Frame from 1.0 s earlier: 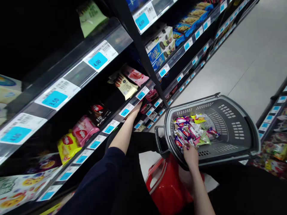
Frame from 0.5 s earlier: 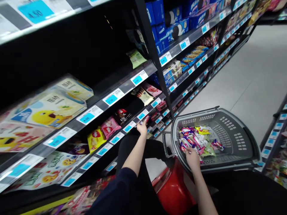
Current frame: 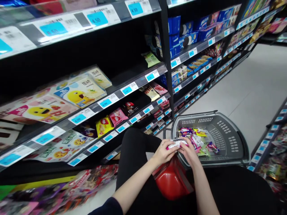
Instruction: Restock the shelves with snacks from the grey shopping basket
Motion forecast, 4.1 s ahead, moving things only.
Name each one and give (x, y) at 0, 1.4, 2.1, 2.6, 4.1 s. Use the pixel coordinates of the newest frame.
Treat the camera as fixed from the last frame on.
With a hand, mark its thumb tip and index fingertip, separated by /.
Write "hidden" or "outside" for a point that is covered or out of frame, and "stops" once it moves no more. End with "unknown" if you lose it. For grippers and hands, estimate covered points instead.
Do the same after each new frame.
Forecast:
magenta and white snack bar packet: (177, 145) (172, 156) (173, 158) (172, 153) (175, 148)
left hand: (174, 153)/(178, 148) (171, 151)/(173, 153) (172, 154)/(172, 156) (171, 148)/(171, 150) (169, 145)/(164, 145)
right hand: (180, 142)/(180, 137) (178, 152)/(176, 152) (179, 156)/(181, 158) (180, 147)/(183, 152) (185, 145)/(187, 142)

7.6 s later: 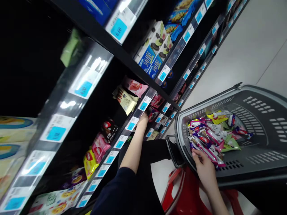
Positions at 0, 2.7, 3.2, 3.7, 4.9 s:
right hand: (194, 153)/(192, 152) (181, 169)/(176, 164) (179, 169)/(175, 165) (179, 168)/(174, 164) (182, 169)/(178, 164)

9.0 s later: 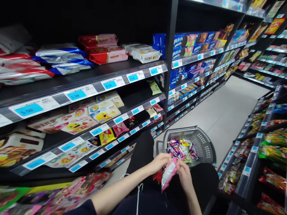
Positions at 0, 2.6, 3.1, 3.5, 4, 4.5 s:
pink and silver snack packet: (169, 173) hidden hidden (170, 165) (178, 171) (181, 174)

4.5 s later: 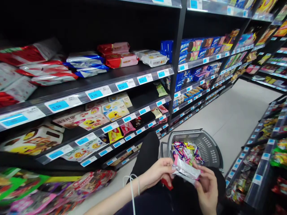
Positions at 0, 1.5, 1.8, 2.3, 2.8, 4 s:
pink and silver snack packet: (187, 170) (181, 176) (175, 178) (178, 181) (176, 175) (178, 172)
left hand: (177, 171)/(173, 171) (183, 169)/(171, 173) (179, 167)/(172, 173) (181, 170)/(173, 177) (176, 162)/(174, 170) (172, 165)/(174, 160)
right hand: (196, 179)/(199, 176) (185, 174)/(183, 179) (183, 168)/(182, 176) (183, 171)/(180, 173) (182, 175)/(177, 173) (186, 180)/(185, 167)

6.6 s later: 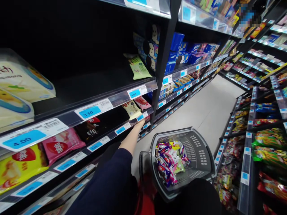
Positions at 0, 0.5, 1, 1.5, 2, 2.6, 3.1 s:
pink and silver snack packet: hidden hidden (141, 144) (155, 199) (163, 192) (162, 192) (159, 200)

